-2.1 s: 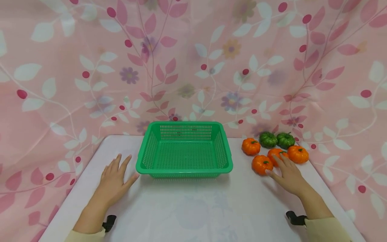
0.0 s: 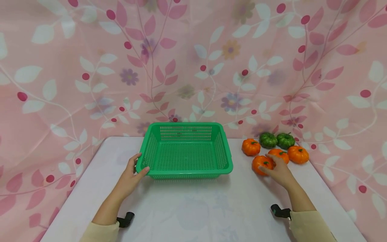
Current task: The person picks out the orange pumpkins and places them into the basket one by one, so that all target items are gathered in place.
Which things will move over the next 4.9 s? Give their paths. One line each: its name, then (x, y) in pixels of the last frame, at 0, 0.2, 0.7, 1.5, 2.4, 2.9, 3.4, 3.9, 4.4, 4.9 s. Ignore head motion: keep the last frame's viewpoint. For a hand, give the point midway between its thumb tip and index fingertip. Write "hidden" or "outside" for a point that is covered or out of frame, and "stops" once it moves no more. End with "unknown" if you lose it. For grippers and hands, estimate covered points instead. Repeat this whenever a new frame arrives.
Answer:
small orange pumpkin: (262, 165) (262, 165) (262, 165) (262, 166) (262, 164) (263, 161) (261, 157) (257, 150) (245, 142) (233, 133)
right hand: (262, 161) (261, 162) (261, 163) (260, 164) (262, 161) (263, 159) (261, 154) (256, 148) (246, 140) (232, 131)

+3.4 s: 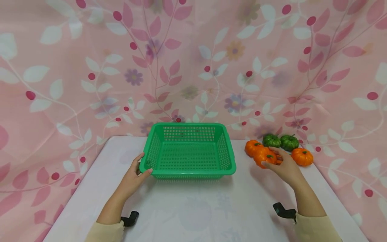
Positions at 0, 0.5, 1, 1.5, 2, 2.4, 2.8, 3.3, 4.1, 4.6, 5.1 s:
small orange pumpkin: (265, 158) (260, 152) (249, 144) (236, 134) (219, 131) (210, 128) (203, 130) (193, 131) (177, 137) (176, 140) (178, 142)
right hand: (265, 155) (260, 149) (249, 142) (235, 132) (217, 129) (208, 127) (199, 129) (189, 130) (173, 136) (172, 138) (174, 139)

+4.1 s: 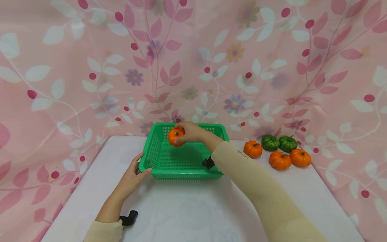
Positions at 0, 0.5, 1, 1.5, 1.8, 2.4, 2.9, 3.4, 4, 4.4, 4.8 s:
small orange pumpkin: (177, 137) (176, 140) (178, 142) (178, 146) stops
right hand: (173, 136) (172, 138) (174, 139) (174, 143) (175, 143) (178, 143) (177, 142) (180, 141) (183, 133) (186, 132) (192, 133)

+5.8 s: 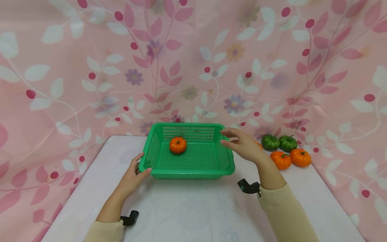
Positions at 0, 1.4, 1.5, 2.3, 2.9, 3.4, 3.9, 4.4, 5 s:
right hand: (220, 138) (277, 146) (281, 148) (285, 154) (283, 154) (283, 155) (281, 156) (279, 157) (278, 157)

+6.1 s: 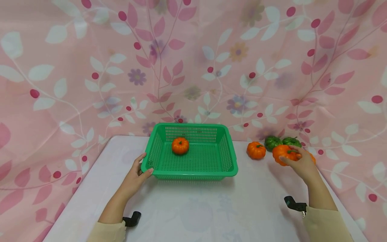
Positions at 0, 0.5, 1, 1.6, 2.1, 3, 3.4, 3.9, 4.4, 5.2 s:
small orange pumpkin: (283, 155) (281, 150) (276, 147) (263, 146) (250, 144) (230, 147) (222, 147) (212, 147) (202, 149) (187, 151)
right hand: (285, 151) (283, 146) (278, 145) (265, 143) (250, 143) (228, 145) (220, 146) (210, 146) (199, 147) (184, 150)

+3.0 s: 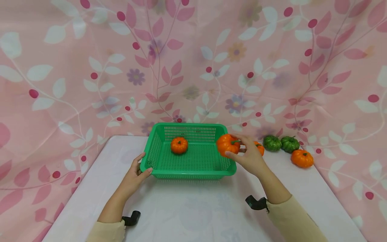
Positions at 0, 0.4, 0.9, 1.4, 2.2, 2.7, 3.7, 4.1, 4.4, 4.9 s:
small orange pumpkin: (228, 146) (220, 147) (211, 147) (201, 148) (186, 151) (180, 152) (173, 157) (173, 158) stops
right hand: (227, 144) (218, 145) (209, 145) (198, 146) (182, 150) (176, 151) (168, 155) stops

